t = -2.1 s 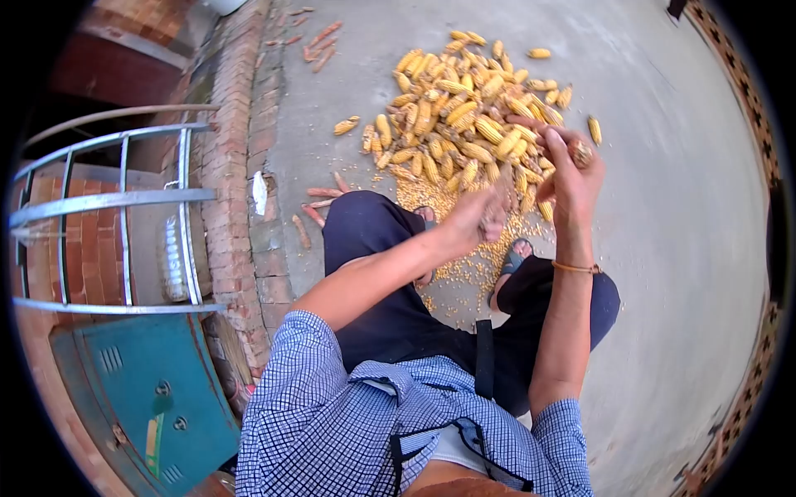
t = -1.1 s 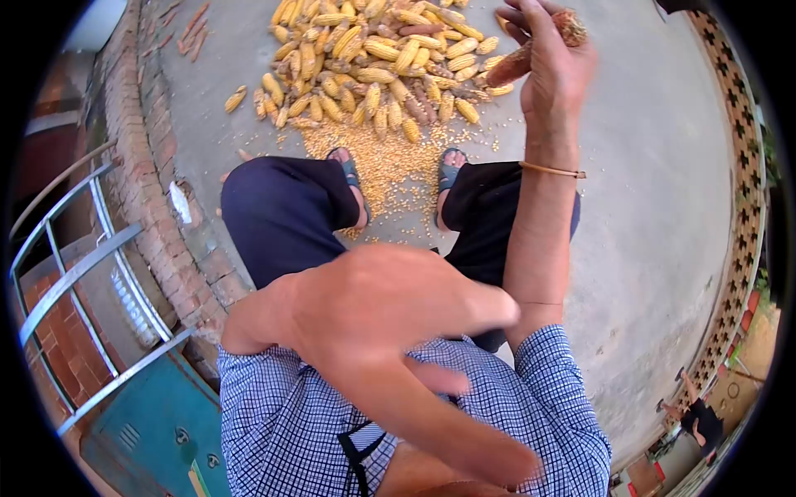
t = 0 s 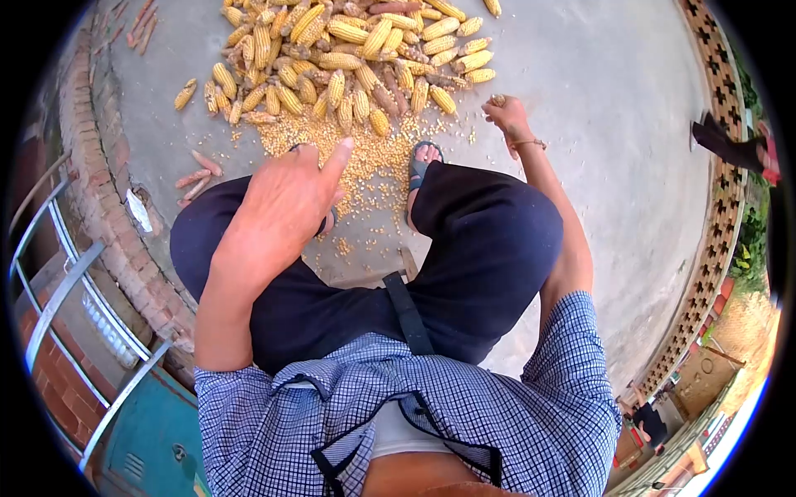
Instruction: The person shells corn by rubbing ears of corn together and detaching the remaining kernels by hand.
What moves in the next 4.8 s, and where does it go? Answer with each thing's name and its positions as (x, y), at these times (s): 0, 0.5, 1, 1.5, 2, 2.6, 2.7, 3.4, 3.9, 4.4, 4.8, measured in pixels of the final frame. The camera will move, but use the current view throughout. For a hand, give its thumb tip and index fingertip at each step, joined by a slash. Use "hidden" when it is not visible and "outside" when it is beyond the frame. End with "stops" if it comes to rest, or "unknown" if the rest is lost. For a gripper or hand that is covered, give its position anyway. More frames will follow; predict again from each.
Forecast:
bare reddish corn cob: (505, 122) (454, 119) (450, 121) (451, 122) (488, 78) (433, 100) (410, 116) (384, 114) (399, 105) (424, 79) (441, 63)
yellow ear of corn: (443, 99) (443, 99) (441, 101) (441, 108) (420, 46) (141, 87) (135, 95) (238, 109) (312, 97) (344, 113) (359, 123)
left hand: (324, 190)/(341, 146) (335, 189)/(348, 141) (346, 197)/(360, 144) (343, 195)/(358, 142) (361, 141)/(341, 72) (109, 106)/(163, 31) (104, 109)/(154, 25) (202, 121)/(254, 40) (339, 116)/(324, 65) (378, 136)/(332, 85) (392, 142)/(346, 88)
right hand: (482, 105)/(486, 110) (442, 124)/(438, 110) (443, 125)/(437, 116) (441, 121)/(441, 116) (455, 84)/(456, 76) (358, 49)/(379, 14) (348, 71)/(365, 42) (346, 35)/(341, 36) (387, 23)/(362, 8) (365, 29)/(358, 30) (376, 8)/(376, 24)

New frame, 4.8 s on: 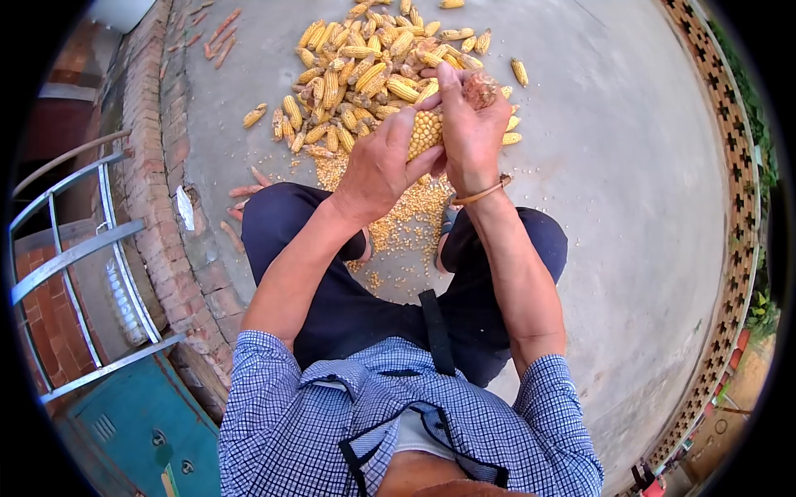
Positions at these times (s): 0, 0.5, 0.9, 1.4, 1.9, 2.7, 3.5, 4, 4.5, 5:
bare reddish corn cob: (474, 102) (458, 119) (461, 110) (472, 99) (445, 132) (454, 134) (446, 130) (443, 123) (442, 130) (449, 113)
yellow ear of corn: (425, 132) (418, 116) (420, 127) (429, 127) (421, 124) (431, 126) (423, 121) (416, 139) (407, 107) (417, 127)
left hand: (442, 149)/(419, 112) (404, 93)/(433, 113) (433, 131)/(427, 110) (444, 138)/(429, 113) (411, 99)/(429, 111) (422, 106)/(437, 97) (416, 98)/(440, 91) (416, 106)/(427, 106) (390, 85)/(424, 102) (416, 110)/(427, 102)
right hand: (441, 67)/(439, 77) (450, 66)/(433, 71) (429, 79)/(436, 87) (449, 64)/(444, 70) (428, 75)/(425, 76) (454, 64)/(440, 73) (442, 63)/(429, 70) (418, 81)/(428, 85) (441, 62)/(429, 69) (426, 77)/(427, 87)

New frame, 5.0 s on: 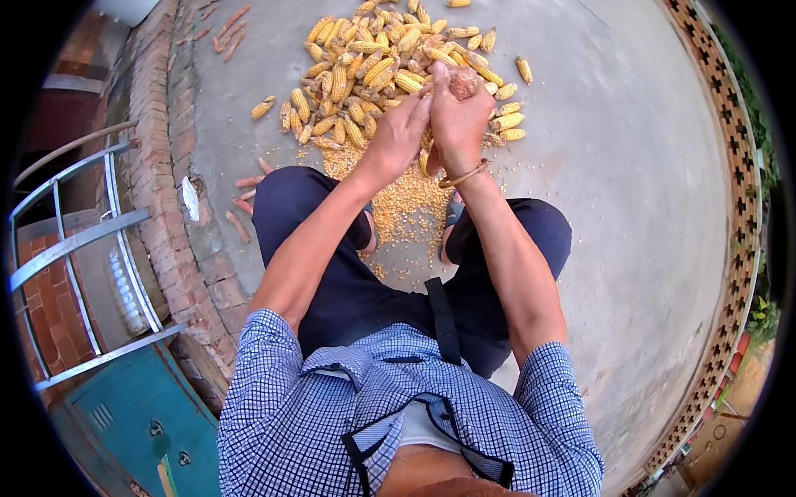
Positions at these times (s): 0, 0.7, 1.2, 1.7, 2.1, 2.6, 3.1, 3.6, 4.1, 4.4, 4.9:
bare reddish corn cob: (456, 99) (449, 108) (446, 119) (448, 121) (444, 125) (468, 103) (436, 121) (449, 98) (465, 103) (468, 99) (448, 109)
yellow ear of corn: (427, 112) (425, 111) (420, 100) (425, 126) (429, 105) (434, 123) (420, 96) (420, 105) (432, 103) (433, 116) (429, 95)
left hand: (426, 95)/(436, 90) (424, 89)/(430, 84) (410, 80)/(438, 88) (425, 101)/(433, 112) (427, 92)/(426, 90) (429, 96)/(439, 105) (411, 79)/(415, 74) (419, 82)/(434, 91) (439, 108)/(425, 99) (432, 103)/(443, 108) (428, 97)/(414, 93)
right hand: (435, 65)/(436, 75) (429, 68)/(429, 76) (446, 54)/(431, 61) (432, 75)/(430, 85) (450, 52)/(432, 62) (451, 66)/(440, 75) (433, 53)/(417, 61) (427, 59)/(427, 69) (447, 60)/(440, 72) (451, 58)/(440, 70) (444, 51)/(430, 58)

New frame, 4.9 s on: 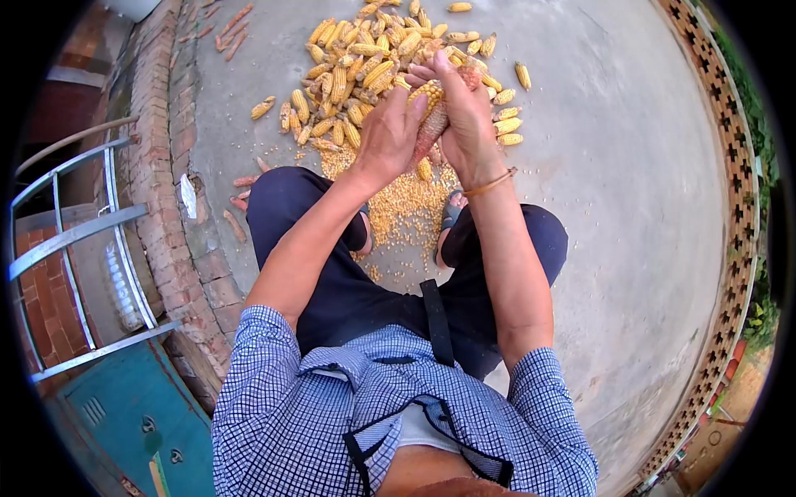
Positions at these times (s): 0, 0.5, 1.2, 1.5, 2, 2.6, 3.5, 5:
bare reddish corn cob: (444, 112) (454, 98) (465, 104) (459, 111) (456, 114) (448, 110) (447, 99) (456, 100)
yellow ear of corn: (427, 98) (423, 109) (433, 106) (432, 112) (402, 94) (419, 113) (419, 119) (426, 111)
left hand: (425, 100)/(412, 96) (413, 87)/(433, 85) (437, 114)/(429, 93) (431, 95)/(446, 91) (384, 75)/(418, 104) (410, 91)/(434, 106) (415, 89)/(432, 111) (419, 91)/(441, 96)
right hand: (442, 55)/(428, 62) (436, 60)/(424, 76) (452, 64)/(442, 72) (453, 57)/(443, 71) (452, 50)/(444, 54) (430, 69)/(427, 76) (425, 65)/(434, 75) (440, 59)/(430, 74)

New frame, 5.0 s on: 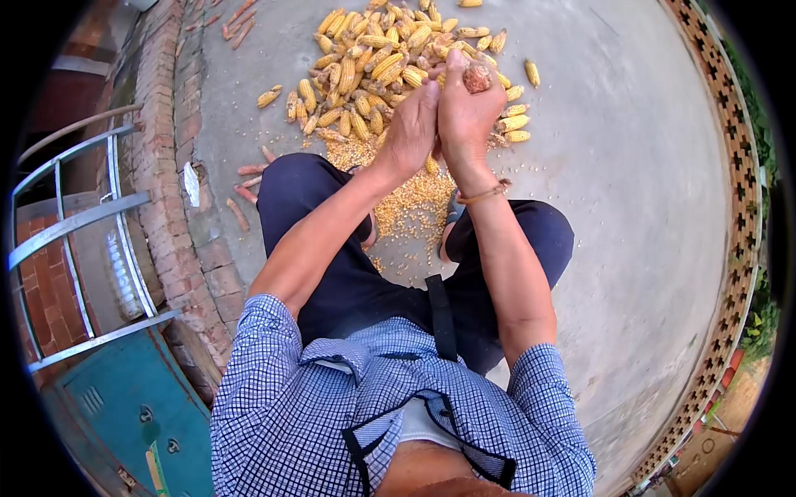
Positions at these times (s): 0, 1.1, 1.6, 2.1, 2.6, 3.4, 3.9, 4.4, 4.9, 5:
bare reddish corn cob: (470, 92) (461, 111) (479, 91) (447, 113) (457, 102) (472, 91) (458, 101) (468, 100) (453, 103) (466, 92)
left hand: (433, 81)/(454, 87) (432, 74)/(443, 100) (443, 84)/(452, 93) (433, 72)/(438, 66) (437, 78)/(447, 76) (440, 84)/(444, 84) (443, 82)/(442, 76) (449, 84)/(453, 75) (444, 83)/(445, 87) (448, 88)/(451, 84)
right hand: (455, 50)/(444, 64) (458, 45)/(449, 54) (462, 53)/(458, 60) (446, 44)/(432, 49) (446, 49)/(442, 71) (453, 49)/(441, 68) (440, 50)/(437, 60) (449, 47)/(441, 63) (444, 45)/(434, 52) (447, 48)/(435, 62)

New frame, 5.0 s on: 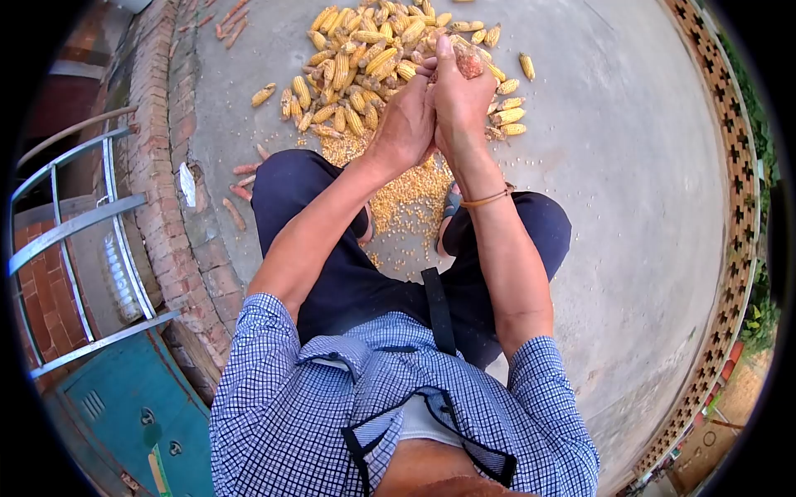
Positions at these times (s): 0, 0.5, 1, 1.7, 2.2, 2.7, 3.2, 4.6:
bare reddish corn cob: (459, 84) (452, 99) (451, 94) (454, 95) (454, 85) (490, 84) (468, 86) (433, 95)
yellow ear of corn: (432, 83) (434, 79) (427, 84) (412, 63) (427, 69) (449, 98) (418, 68) (418, 56)
left hand: (441, 80)/(444, 77) (432, 75)/(438, 69) (430, 77)/(443, 80) (383, 55)/(428, 79) (425, 79)/(414, 88) (434, 92)/(450, 119) (389, 60)/(432, 92) (409, 62)/(433, 74)
right hand: (439, 40)/(428, 55) (444, 36)/(432, 49) (438, 40)/(429, 55) (444, 37)/(431, 42) (451, 28)/(440, 35) (476, 35)/(458, 61) (473, 31)/(455, 43) (407, 48)/(408, 33)

